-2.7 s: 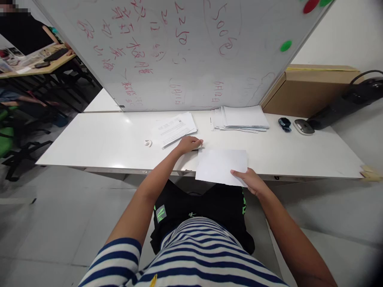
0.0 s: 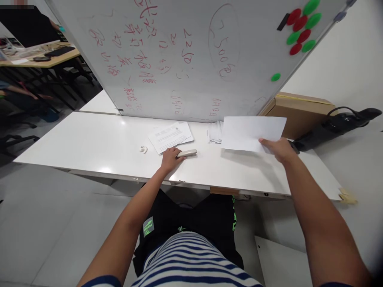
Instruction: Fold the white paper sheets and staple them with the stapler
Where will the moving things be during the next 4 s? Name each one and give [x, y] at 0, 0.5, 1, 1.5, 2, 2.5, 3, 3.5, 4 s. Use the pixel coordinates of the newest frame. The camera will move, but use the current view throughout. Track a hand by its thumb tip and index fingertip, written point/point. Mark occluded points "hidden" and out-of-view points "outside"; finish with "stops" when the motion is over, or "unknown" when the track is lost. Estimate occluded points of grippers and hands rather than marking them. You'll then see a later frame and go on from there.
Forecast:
set of white paper sheets: [253, 134] [240, 128] [238, 130] [235, 131] [236, 132] [231, 135] stops
white printed sheet with QR code: [169, 136] [169, 136] [169, 136] [169, 136] [169, 136] [169, 136] [170, 138] [179, 127] [158, 171]
left hand: [185, 157]/[182, 153] [185, 157]/[182, 154] [185, 157]/[182, 154] [185, 157]/[182, 154] [185, 157]/[182, 153] [185, 157]/[182, 154] [185, 158]/[182, 155] [179, 151]/[178, 149] [157, 181]/[157, 172]
right hand: [258, 139]/[262, 137] [248, 133]/[254, 133] unknown

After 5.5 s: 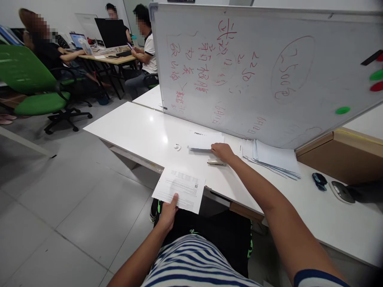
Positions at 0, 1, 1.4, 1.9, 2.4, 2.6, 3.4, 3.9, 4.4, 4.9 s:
white printed sheet with QR code: [179, 190] [181, 189] [187, 189] [188, 174] [188, 151] [192, 143] [216, 189] [222, 193] stops
pale blue printed forms: [205, 143] [208, 140] [213, 146] [239, 126] [267, 141] [274, 160] [225, 183] [225, 192] [222, 193] [221, 195]
left hand: [178, 194]/[176, 188] [179, 194]/[178, 187] [185, 193]/[184, 188] [184, 181]/[183, 174] [184, 155]/[187, 151] [189, 145]/[191, 142] [215, 196]/[215, 189] [220, 210]/[220, 200] [220, 219]/[223, 210] [220, 219]/[224, 211]
right hand: [212, 150]/[214, 151] [219, 140]/[225, 145] [228, 137]/[233, 143] [241, 132]/[240, 135] [266, 157]/[262, 158] [272, 176]/[269, 176] [233, 204]/[227, 196] [224, 211]/[220, 210] [222, 214]/[219, 213] [220, 216]/[218, 214]

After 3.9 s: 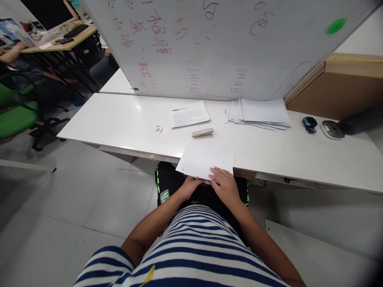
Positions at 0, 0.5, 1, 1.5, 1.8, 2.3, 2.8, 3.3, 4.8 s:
white printed sheet with QR code: [205, 163] [205, 164] [206, 165] [207, 165] [207, 165] [207, 167] [213, 166] [208, 143] [237, 164]
pale blue printed forms: [207, 161] [206, 163] [206, 165] [207, 165] [207, 165] [207, 167] [213, 166] [208, 143] [237, 164]
left hand: [207, 179]/[207, 170] [209, 186]/[212, 178] [210, 186]/[213, 178] [210, 185]/[211, 185] [211, 187]/[213, 187] [190, 173]/[193, 174] [193, 172]/[195, 175] [195, 146]/[194, 142] [210, 135]/[207, 125]
right hand: [211, 179]/[208, 178] [209, 181]/[207, 181] [209, 184]/[207, 183] [208, 183]/[207, 180] [205, 182]/[205, 176] [224, 171]/[224, 168] [225, 171]/[224, 167] [222, 149]/[216, 145] [247, 171]/[250, 170]

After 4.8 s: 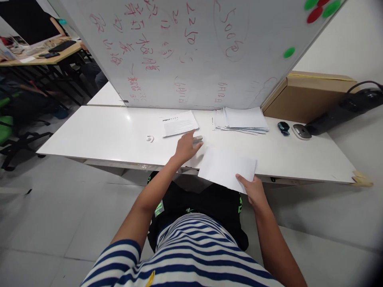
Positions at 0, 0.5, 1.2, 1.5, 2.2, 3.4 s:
beige stapler: [196, 140] [195, 149] [195, 151] hidden hidden hidden
white printed sheet with QR code: [227, 169] [224, 171] [219, 172] [219, 172] [220, 174] [219, 176]
pale blue printed forms: [227, 169] [224, 171] [219, 172] [219, 172] [220, 174] [219, 176]
left hand: [200, 143]/[197, 134] [192, 151]/[196, 148] [199, 153]/[200, 148] [211, 138]/[210, 140] [215, 145]/[211, 142] [215, 143]/[212, 133]
right hand: [236, 174]/[240, 173] [234, 176]/[236, 174] [229, 175]/[231, 174] [229, 176]/[231, 175] [230, 177]/[232, 176] [229, 179]/[231, 179]

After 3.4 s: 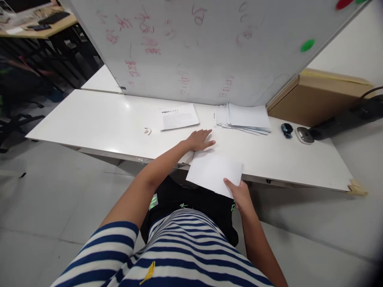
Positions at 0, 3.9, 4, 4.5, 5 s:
white printed sheet with QR code: [215, 174] [249, 115] [248, 116] [246, 116] [249, 116]
pale blue printed forms: [215, 174] [249, 115] [248, 116] [246, 116] [249, 116]
left hand: [214, 140]/[212, 130] [208, 137]/[206, 130] stops
right hand: [225, 178]/[227, 178] [258, 119]/[262, 118] [257, 119]/[262, 118] [258, 120]/[262, 117] [228, 141]/[237, 132]

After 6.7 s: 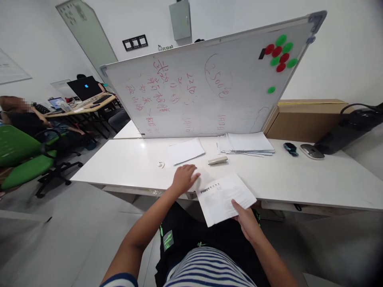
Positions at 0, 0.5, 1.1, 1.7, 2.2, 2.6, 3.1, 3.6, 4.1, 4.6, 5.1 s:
white sheet with PONY logo: [226, 199] [240, 209] [237, 207] [236, 208] [236, 206] [231, 198] [234, 200] stops
white-backed printed forms: [187, 151] [188, 149] [187, 148] [187, 148] [186, 148] [214, 172] [225, 187] [221, 186] stops
left hand: [199, 174]/[197, 169] [188, 159]/[186, 160] [186, 157]/[184, 159] [184, 157]/[183, 159] [185, 157]/[185, 159] [212, 184]/[209, 186] [222, 199]/[212, 200] [219, 194]/[213, 203] [218, 200]/[224, 191] [229, 209]/[229, 195] [225, 196]/[216, 198]
right hand: [231, 200]/[232, 196] [247, 213]/[247, 218] [244, 211]/[244, 219] [244, 211]/[244, 222] [243, 211]/[244, 220] [236, 205]/[236, 206] [237, 202]/[236, 197] [249, 203]/[235, 194] [238, 205]/[236, 196] [235, 205]/[239, 195] [235, 204]/[240, 196]

